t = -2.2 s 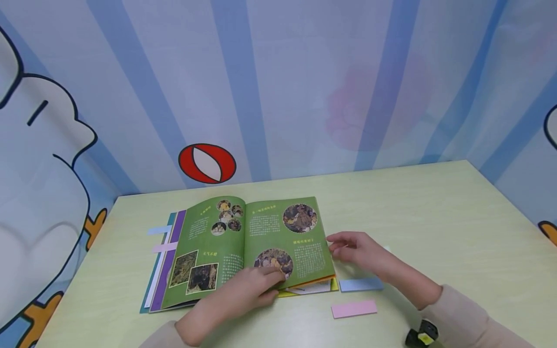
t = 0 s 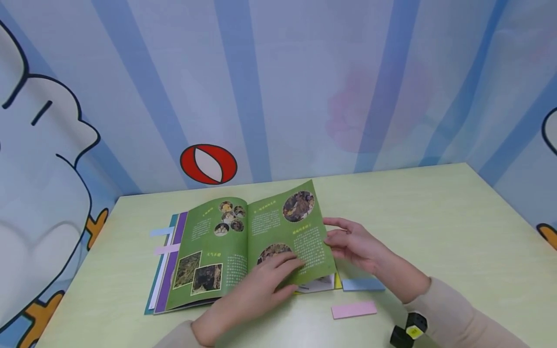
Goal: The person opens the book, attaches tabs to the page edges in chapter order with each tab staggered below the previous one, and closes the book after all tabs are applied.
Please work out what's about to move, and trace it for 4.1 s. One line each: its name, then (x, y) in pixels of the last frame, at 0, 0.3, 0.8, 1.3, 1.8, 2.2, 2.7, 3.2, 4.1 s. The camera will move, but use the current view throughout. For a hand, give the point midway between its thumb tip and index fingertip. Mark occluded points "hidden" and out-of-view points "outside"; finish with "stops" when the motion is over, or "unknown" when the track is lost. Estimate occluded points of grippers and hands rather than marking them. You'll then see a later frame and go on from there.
left hand: (300, 265) (306, 255) (309, 242) (297, 235) (272, 239) (245, 241) (214, 244) (188, 255) (173, 260)
right hand: (321, 225) (317, 223) (308, 225) (293, 233) (281, 245) (267, 254) (256, 269) (250, 275) (248, 300)

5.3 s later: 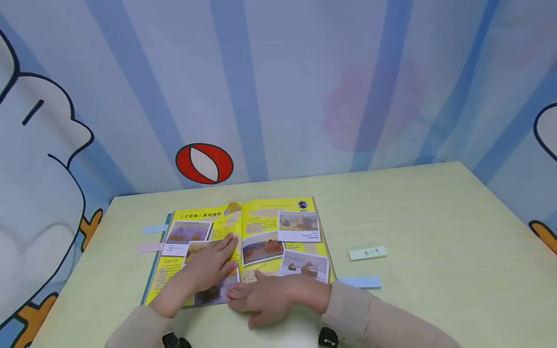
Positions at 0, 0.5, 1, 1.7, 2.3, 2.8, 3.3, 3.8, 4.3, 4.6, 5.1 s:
left hand: (242, 244) (246, 217) (245, 214) (249, 217) (274, 221) (292, 227) (306, 233) (321, 240) (333, 246) (340, 248) (347, 247)

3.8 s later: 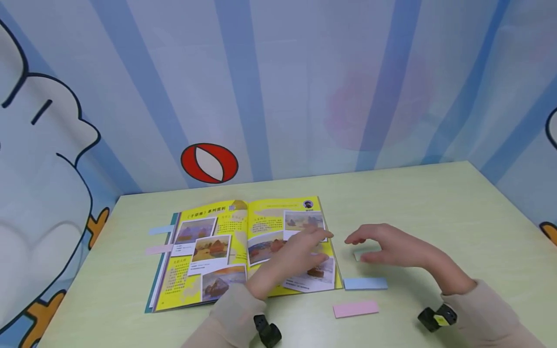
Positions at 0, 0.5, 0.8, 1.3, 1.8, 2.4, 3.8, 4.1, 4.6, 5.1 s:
pale green tab with handwriting: (375, 252) (375, 252) (375, 252) (374, 253) (373, 254) (370, 252) (357, 255) (353, 261) stops
left hand: (327, 240) (339, 246) (346, 247) (353, 247) (355, 249) (354, 249) (343, 254) (340, 259) stops
right hand: (347, 244) (359, 244) (364, 243) (368, 244) (367, 250) (365, 249) (353, 253) (349, 258) stops

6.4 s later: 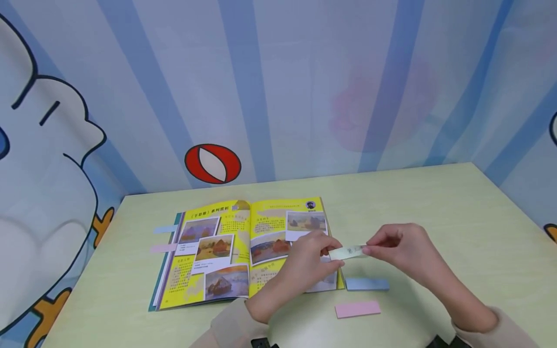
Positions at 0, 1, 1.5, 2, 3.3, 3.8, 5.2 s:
pale green sticky tab pad: (350, 252) (351, 249) (352, 249) (353, 249) (357, 257) (370, 255) (367, 265)
pale green tab with handwriting: (349, 252) (346, 253) (346, 256) (346, 257) (357, 251) (360, 231) (348, 229)
left hand: (338, 250) (338, 248) (338, 249) (339, 249) (344, 252) (354, 253) (317, 232)
right hand: (357, 244) (351, 253) (350, 260) (351, 261) (364, 251) (374, 225) (357, 220)

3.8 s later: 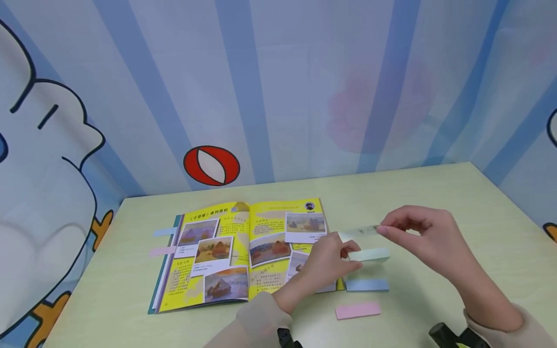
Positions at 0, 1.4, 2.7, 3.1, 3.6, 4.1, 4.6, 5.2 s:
pale green tab with handwriting: (359, 232) (348, 229) (343, 245) stops
left hand: (353, 253) (316, 233) (328, 252) (330, 250) (331, 250) (328, 252) (326, 253) (285, 246)
right hand: (372, 226) (356, 221) (347, 235) (347, 237) (347, 237) (346, 236) (348, 236) (351, 227)

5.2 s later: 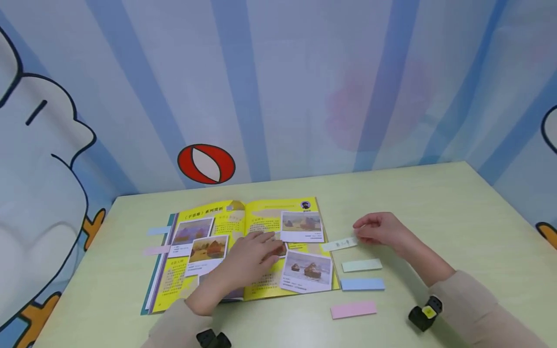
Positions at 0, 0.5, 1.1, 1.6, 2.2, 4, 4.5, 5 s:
left hand: (281, 245) (222, 239) (181, 251) (170, 257) (168, 258) (162, 262) (162, 261) (166, 252)
right hand: (347, 225) (327, 225) (294, 232) (270, 244) (256, 254) (246, 268) stops

